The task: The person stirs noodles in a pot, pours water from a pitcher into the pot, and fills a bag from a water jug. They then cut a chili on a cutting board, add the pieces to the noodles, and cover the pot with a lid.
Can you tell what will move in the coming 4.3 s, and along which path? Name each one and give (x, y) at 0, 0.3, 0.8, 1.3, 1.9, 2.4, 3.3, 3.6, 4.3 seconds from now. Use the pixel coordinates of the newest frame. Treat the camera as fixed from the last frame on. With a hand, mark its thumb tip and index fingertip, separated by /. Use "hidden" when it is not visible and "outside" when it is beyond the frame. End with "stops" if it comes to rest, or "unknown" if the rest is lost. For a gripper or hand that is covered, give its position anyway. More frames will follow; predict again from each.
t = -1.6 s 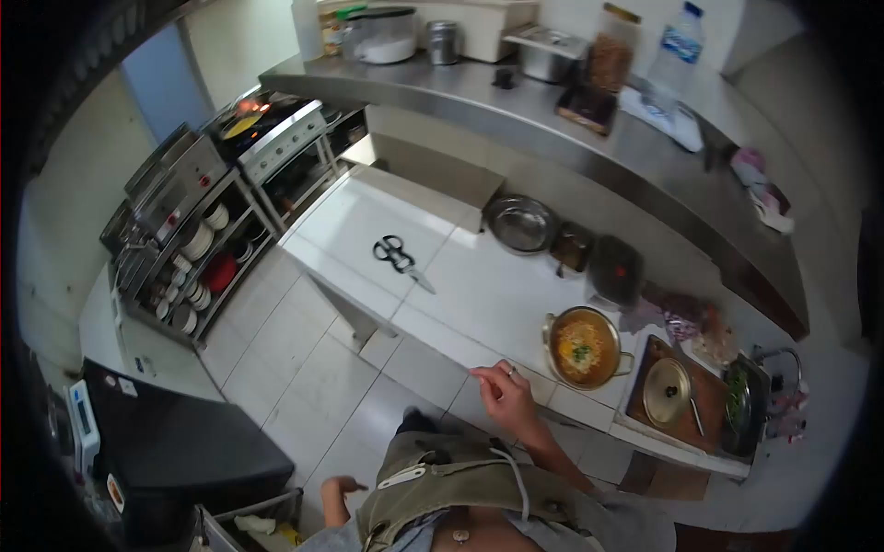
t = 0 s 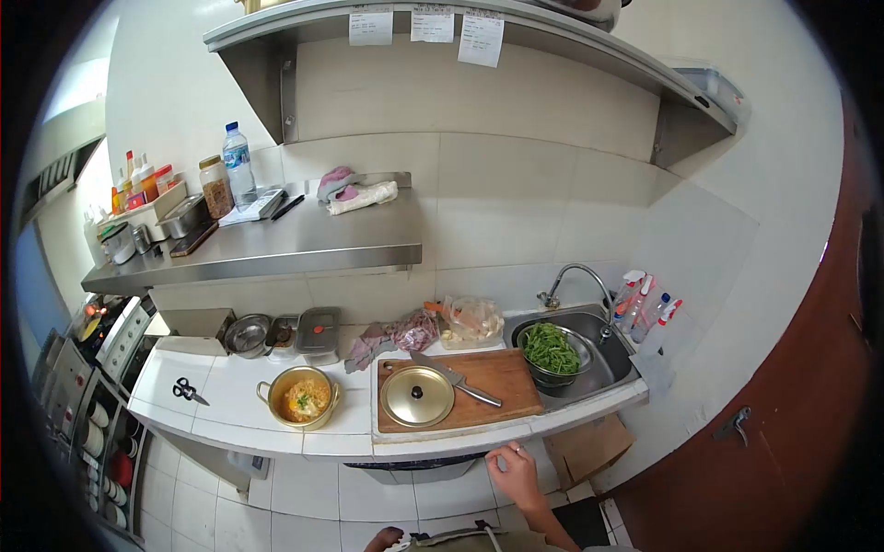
gold pot lid with black knob: (417, 396) (417, 396) (417, 396) (417, 396) (279, 360) (317, 327) stops
left hand: (398, 542)/(396, 533) outside/(382, 550) (363, 496)/(362, 495) (424, 395)/(423, 388) (278, 354)/(275, 350) (319, 322)/(320, 319) unknown
right hand: (494, 458)/(492, 455) (486, 456)/(486, 455) (477, 403)/(482, 387) (477, 396)/(481, 383) (476, 393)/(480, 381) (476, 393)/(480, 381) (351, 476)/(358, 470) (187, 495)/(182, 484) unknown

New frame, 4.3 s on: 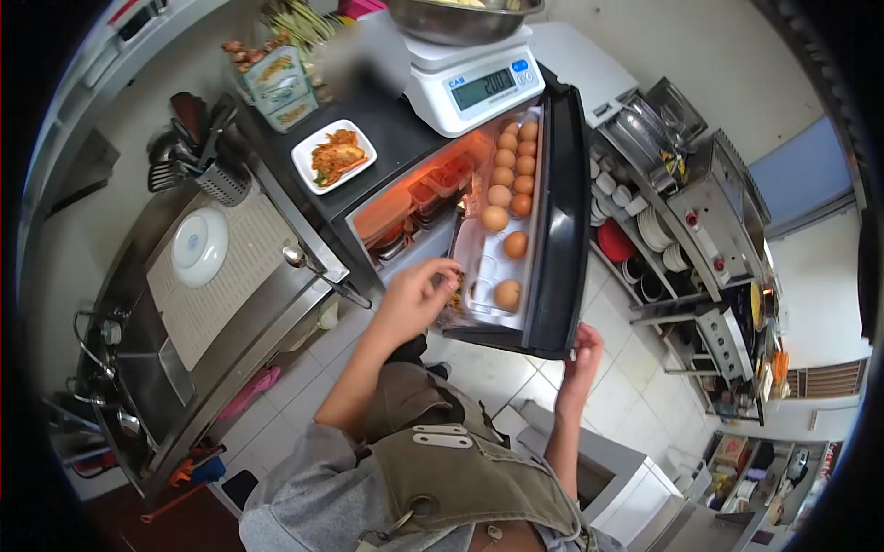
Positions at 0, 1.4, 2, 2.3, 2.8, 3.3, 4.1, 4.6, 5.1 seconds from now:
red chili pepper: hidden hidden (527, 427) (529, 511) outside outside outside stops
black mini fridge door: (539, 221) outside stops
left hand: (453, 286)/(457, 268) (428, 280)/(427, 278) (514, 285)/(510, 284) (509, 270)/(504, 276) outside outside outside stops
right hand: (587, 347)/(583, 326) (521, 262)/(525, 257) (537, 430)/(533, 427) (536, 520)/(531, 517) outside outside outside stops

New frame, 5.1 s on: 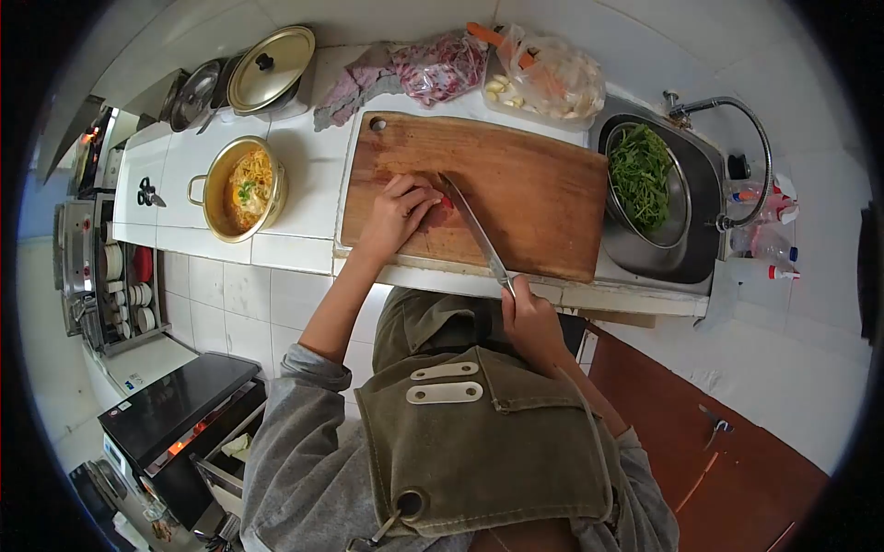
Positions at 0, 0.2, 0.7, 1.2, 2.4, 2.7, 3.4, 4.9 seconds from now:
steel kitchen knife: (479, 236) (478, 241) (463, 222) (476, 240) (449, 211) (487, 227) (504, 175) (514, 191)
red chili pepper: (445, 203) (445, 203) (439, 201) (440, 202) (450, 213) (453, 215) (453, 221) (244, 194)
left hand: (433, 204)/(438, 194) (434, 203)/(437, 194) (430, 201)/(433, 194) (428, 203)/(431, 194) (425, 202)/(426, 195) (412, 191)/(412, 182) (446, 227)/(448, 216) (237, 199)/(236, 191)
right hand: (504, 295)/(516, 287) (504, 297)/(515, 289) (483, 276)/(497, 270) (499, 295)/(512, 286) (473, 266)/(487, 263) (506, 286)/(517, 279) (514, 230)/(528, 213) (247, 188)/(246, 184)

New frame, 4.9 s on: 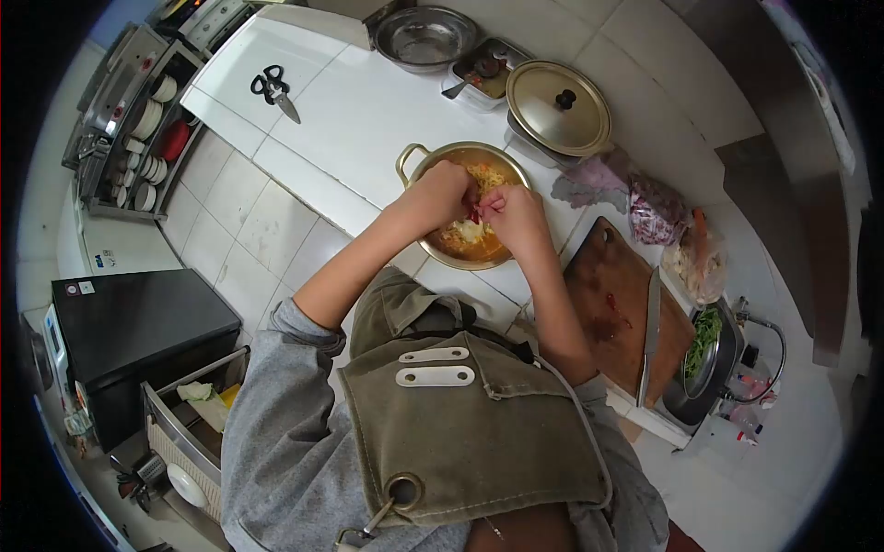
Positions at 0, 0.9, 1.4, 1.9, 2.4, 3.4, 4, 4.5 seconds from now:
gold pot lid with black knob: (558, 108) (558, 108) (558, 108) (556, 110) (467, 203) (475, 206) stops
brown wooden door: (677, 543) (677, 543) (677, 543) (677, 543) (677, 543) (677, 543) outside (653, 542)
left hand: (465, 214)/(466, 203) (463, 205)/(469, 186) (448, 175)/(457, 159) (313, 167)/(311, 155) (347, 158)/(354, 151) (314, 126)/(306, 116) (510, 415)/(482, 397) (445, 535)/(407, 540)
right hand: (485, 211)/(484, 205) (482, 211)/(483, 206) (537, 153)/(541, 140) (560, 100)/(566, 93) (471, 207)/(473, 193) (693, 461)/(703, 465) outside outside

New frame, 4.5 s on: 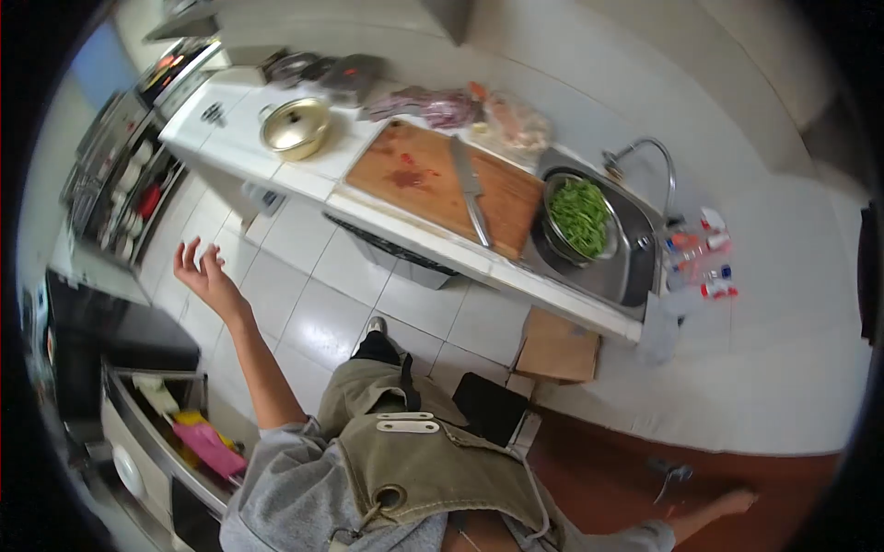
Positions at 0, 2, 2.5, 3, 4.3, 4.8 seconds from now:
small white dish of kimchi: hidden hidden (121, 120) (347, 141) (407, 146) (405, 144)
brown wooden door: (677, 490) (422, 525) stops

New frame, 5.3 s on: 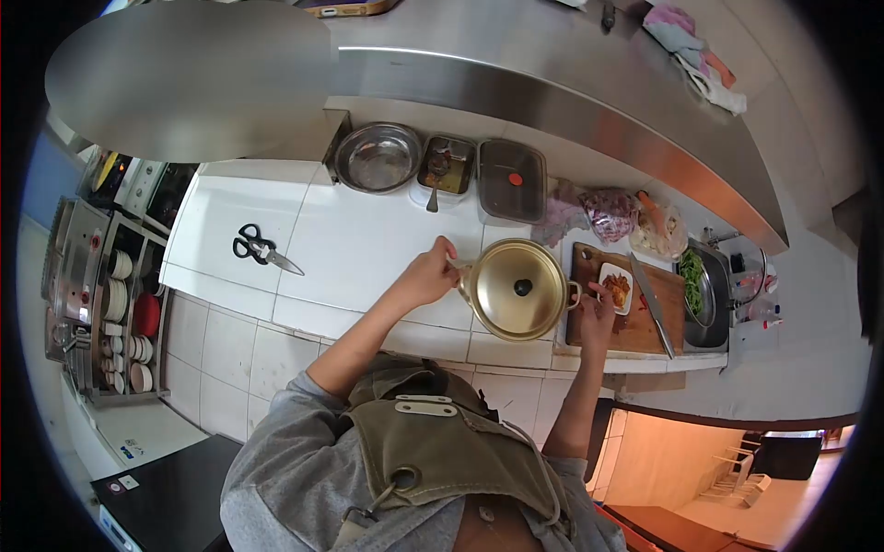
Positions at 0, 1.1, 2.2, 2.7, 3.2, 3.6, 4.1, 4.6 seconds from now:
gold pot lid with black knob: (519, 288) (455, 303) (326, 276) (340, 276) (332, 279) (320, 269) stops
pink and grey cloth: (561, 215) (561, 215) (561, 211) (593, 326) (489, 294) (475, 321) (477, 343) (481, 336)
left hand: (455, 270)/(449, 257) (368, 272)/(382, 271) (272, 290)/(285, 276) (283, 280)/(296, 271) (272, 272)/(289, 264) (258, 257)/(274, 253) (258, 254)/(273, 251) (258, 261)/(273, 258)
right hand: (586, 295)/(590, 285) (461, 320)/(475, 289) (560, 225)/(564, 216) (606, 277)/(608, 257) (514, 256)/(518, 258) (489, 274)/(493, 272) (488, 302)/(489, 292) (490, 297)/(491, 280)

